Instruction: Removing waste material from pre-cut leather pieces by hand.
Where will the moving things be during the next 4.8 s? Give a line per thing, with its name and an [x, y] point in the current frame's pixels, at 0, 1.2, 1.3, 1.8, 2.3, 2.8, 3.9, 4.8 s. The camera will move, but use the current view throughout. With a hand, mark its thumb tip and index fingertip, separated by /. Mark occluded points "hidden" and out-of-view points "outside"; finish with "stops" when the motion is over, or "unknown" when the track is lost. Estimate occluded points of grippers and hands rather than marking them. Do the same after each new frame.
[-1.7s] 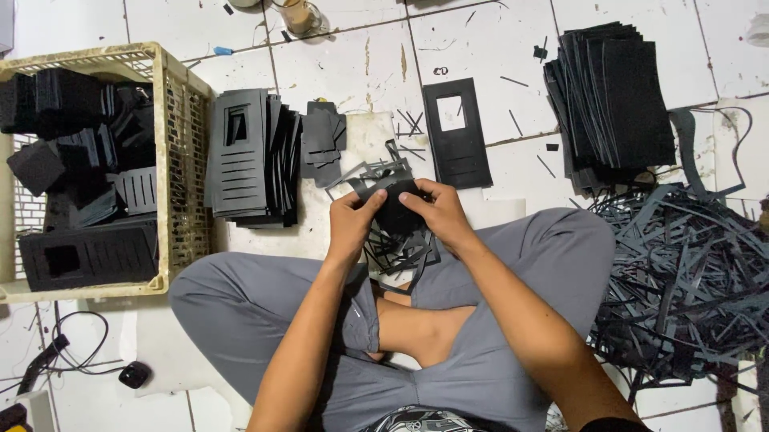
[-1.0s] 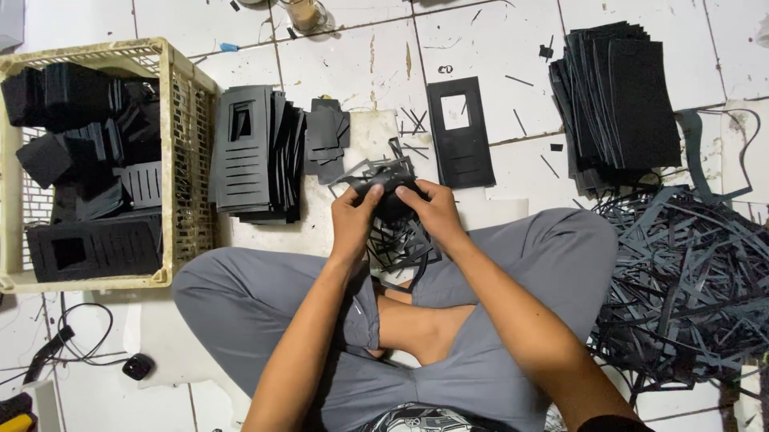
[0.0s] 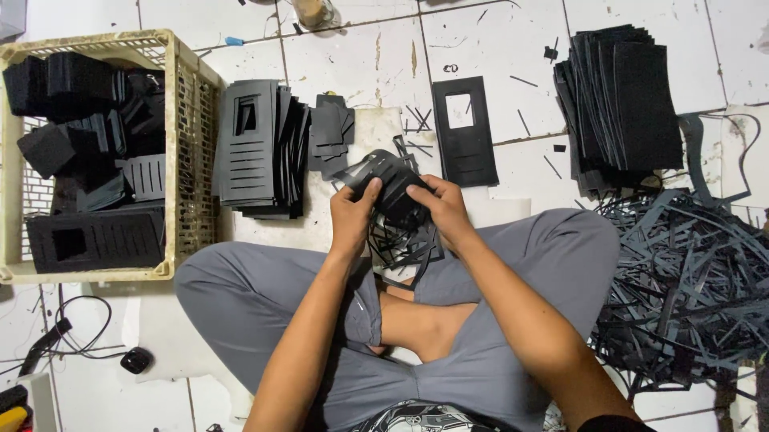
black slotted leather panel with window: [390, 187] [392, 185] [391, 183] [384, 178] [382, 176] [397, 184] [385, 170] [387, 176]
left hand: [381, 182]/[378, 183] [400, 190]/[397, 196] [399, 189]/[397, 193] [401, 192]/[392, 205] [395, 194]/[391, 193] [376, 188]/[392, 209] [392, 194]/[391, 189] [397, 197]/[391, 185]

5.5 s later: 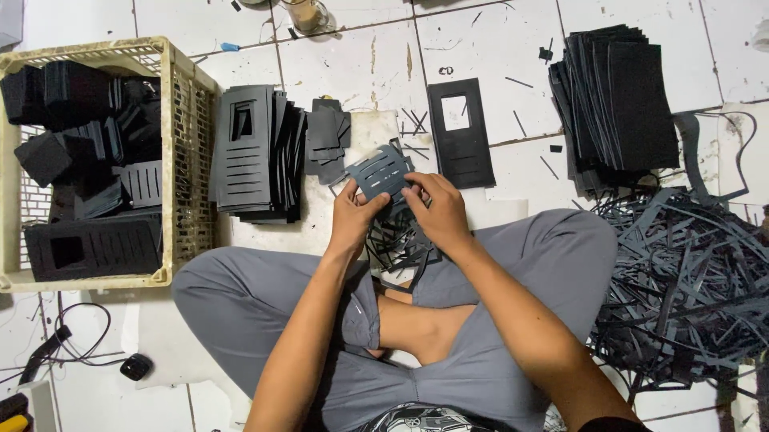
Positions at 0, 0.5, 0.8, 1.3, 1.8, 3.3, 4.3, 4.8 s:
black slotted leather panel with window: [381, 173] [380, 170] [384, 175] [378, 176] [382, 171] [381, 189] [245, 151] [245, 151]
left hand: [387, 196]/[375, 175] [389, 197]/[380, 174] [391, 201]/[378, 173] [375, 185]/[366, 171] [395, 208]/[374, 165] [352, 201]/[348, 181] outside/[52, 393] [199, 292]/[211, 292]
right hand: [406, 192]/[405, 179] [402, 189]/[400, 181] [402, 190]/[402, 189] [409, 223]/[404, 222] [408, 190]/[407, 187] [403, 186]/[405, 170] [387, 194]/[382, 173] [470, 182]/[467, 166]

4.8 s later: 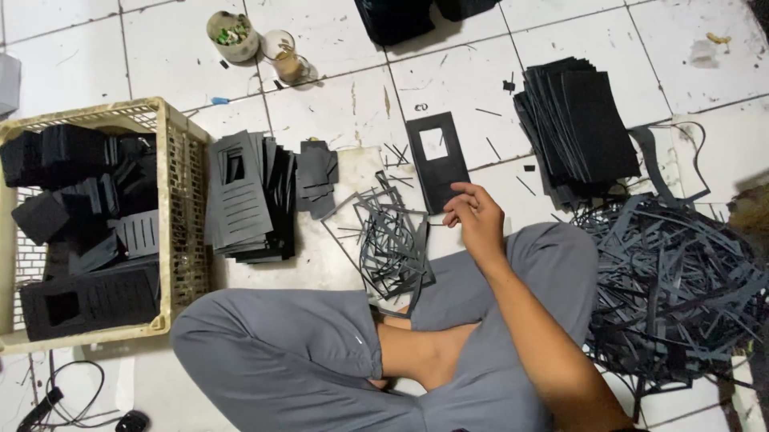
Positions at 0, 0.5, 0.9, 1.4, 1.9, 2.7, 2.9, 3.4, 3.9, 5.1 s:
thin stack of black windowed leather panels: [440, 164] [440, 164] [440, 164] [440, 167] [439, 168] [450, 175] [450, 186] [407, 219] [383, 233] [390, 248]
left hand: [202, 327]/[214, 327] [370, 386]/[375, 391] [423, 252]/[426, 257] [419, 188]/[416, 185] [419, 196]/[419, 190] [409, 182]/[416, 192] [406, 182]/[420, 200] [398, 211]/[392, 207] [376, 224]/[374, 227] [375, 254]/[373, 255]
right hand: [456, 202]/[453, 187] [492, 184]/[491, 170] [489, 163]/[483, 155] [464, 182]/[463, 178] [456, 179]/[461, 179] [465, 173]/[466, 171] [465, 177]/[466, 175] [422, 217]/[429, 210] [396, 214]/[392, 220] [438, 184]/[436, 193]

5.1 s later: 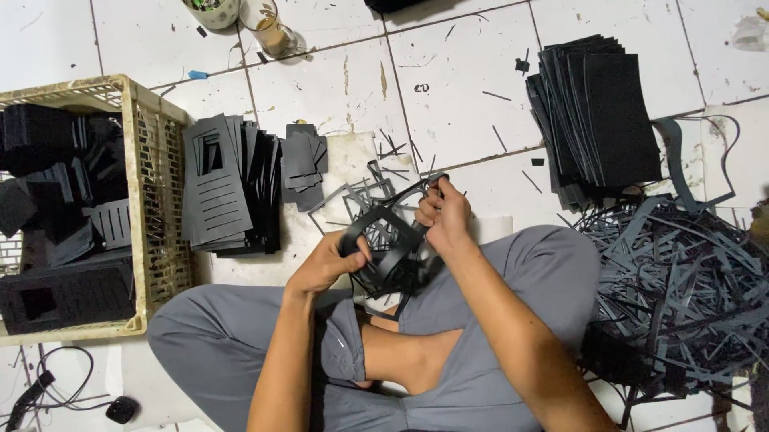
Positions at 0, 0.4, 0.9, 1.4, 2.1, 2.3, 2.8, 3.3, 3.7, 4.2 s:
thin stack of black windowed leather panels: [382, 246] [369, 235] [378, 230] [364, 247] [370, 240] stops
thin black leather edge strips: [415, 190] [404, 229] [363, 172] [365, 182] [345, 179] [342, 183] [347, 178] stops
left hand: [365, 254]/[364, 253] [359, 228]/[359, 228] [343, 197]/[354, 203] [340, 203]/[348, 215] [327, 195]/[342, 199] [340, 195]/[346, 195] [335, 196]/[350, 192] [331, 196]/[347, 189] [331, 195]/[348, 194] [334, 195]/[348, 198]
right hand: [438, 175]/[435, 185] [422, 177]/[421, 179] [378, 213]/[377, 221] [358, 247]/[383, 265] [383, 219]/[383, 239] [387, 216]/[380, 228] [390, 219]/[386, 200] [382, 226]/[382, 196] [378, 227]/[382, 196] [379, 230]/[383, 215]

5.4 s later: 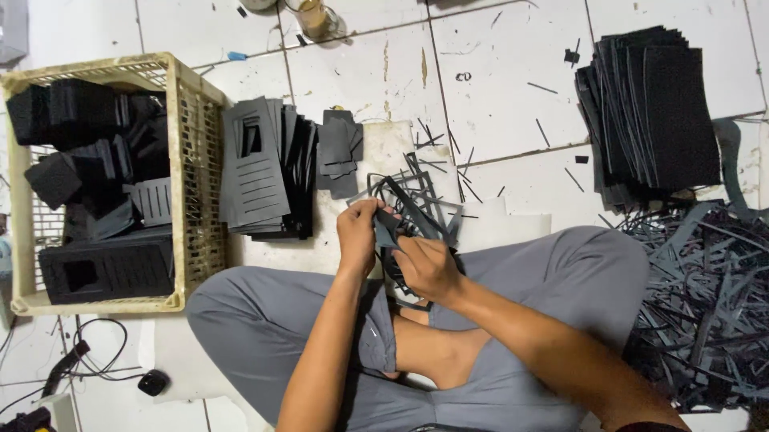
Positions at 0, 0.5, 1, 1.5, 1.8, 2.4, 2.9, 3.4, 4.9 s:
thin stack of black windowed leather panels: [389, 242] [429, 224] [447, 217] [418, 219] [364, 210] [321, 198] [419, 225] [485, 153] [493, 151]
thin black leather edge strips: [390, 192] [383, 213] [378, 209] [363, 198] hidden hidden hidden hidden hidden
left hand: [377, 197]/[387, 202] [361, 181]/[376, 182] [389, 249]/[396, 201] [415, 216]/[408, 216] [359, 196]/[357, 199] [303, 183]/[302, 181] [407, 209]/[403, 195] [402, 209]/[403, 199] [400, 210]/[398, 210]
right hand: [393, 244]/[393, 247] [449, 189]/[450, 197] [471, 176]/[472, 184] [434, 180]/[427, 179] [405, 226]/[408, 221] [399, 253]/[393, 252] [423, 201]/[423, 184] [494, 168]/[506, 147] [410, 217]/[407, 207]

